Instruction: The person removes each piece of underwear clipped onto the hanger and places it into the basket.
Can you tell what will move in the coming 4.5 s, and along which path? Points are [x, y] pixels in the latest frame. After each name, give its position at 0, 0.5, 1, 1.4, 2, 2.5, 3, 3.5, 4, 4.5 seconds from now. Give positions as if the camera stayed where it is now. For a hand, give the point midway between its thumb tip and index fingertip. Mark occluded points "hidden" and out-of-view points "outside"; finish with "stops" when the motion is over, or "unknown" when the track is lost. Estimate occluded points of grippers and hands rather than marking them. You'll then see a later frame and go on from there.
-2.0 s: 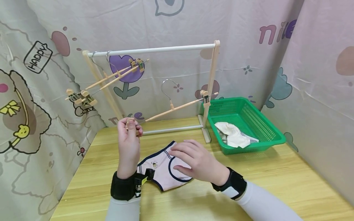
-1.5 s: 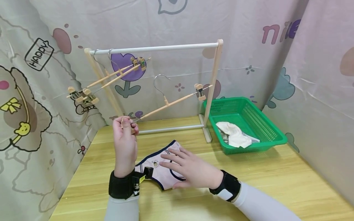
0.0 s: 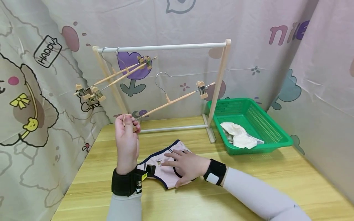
pink underwear with navy trim: [166, 167] [166, 167] [168, 166] [169, 167] [172, 167] [175, 164] [185, 153] [199, 135] [223, 115] [244, 107]
wooden clip hanger: [169, 103] [169, 103] [169, 103] [169, 103] [169, 103] [167, 103] [165, 102] [165, 101] [162, 99] [160, 98]
left hand: [129, 116] [130, 116] [129, 116] [130, 116] [129, 116] [128, 116] [126, 116] [125, 116] [122, 116] [121, 117]
right hand: [169, 179] [172, 179] [171, 175] [173, 172] [179, 171] [184, 167] [191, 154] [209, 136] [235, 116] [259, 109]

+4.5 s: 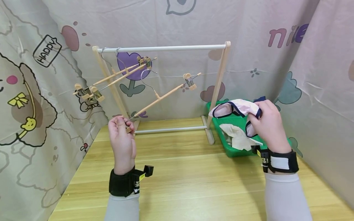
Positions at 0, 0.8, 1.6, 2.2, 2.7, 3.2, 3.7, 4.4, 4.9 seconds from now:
pink underwear with navy trim: [242, 109] [245, 115] [238, 122] [236, 124] stops
right hand: [257, 110] [259, 115] [249, 124] [245, 130] [245, 130] [245, 128] [246, 125] stops

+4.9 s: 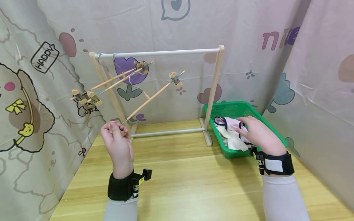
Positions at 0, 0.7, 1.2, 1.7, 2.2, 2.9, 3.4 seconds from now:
wooden clip hanger: [149, 99] [142, 85] [139, 78] [134, 75] [134, 78] [136, 80] [136, 79]
left hand: [112, 123] [105, 104] [104, 96] [104, 86] [105, 86] [107, 89] [107, 91]
right hand: [241, 125] [239, 126] [239, 126] [238, 127] [236, 128] [235, 129] unknown

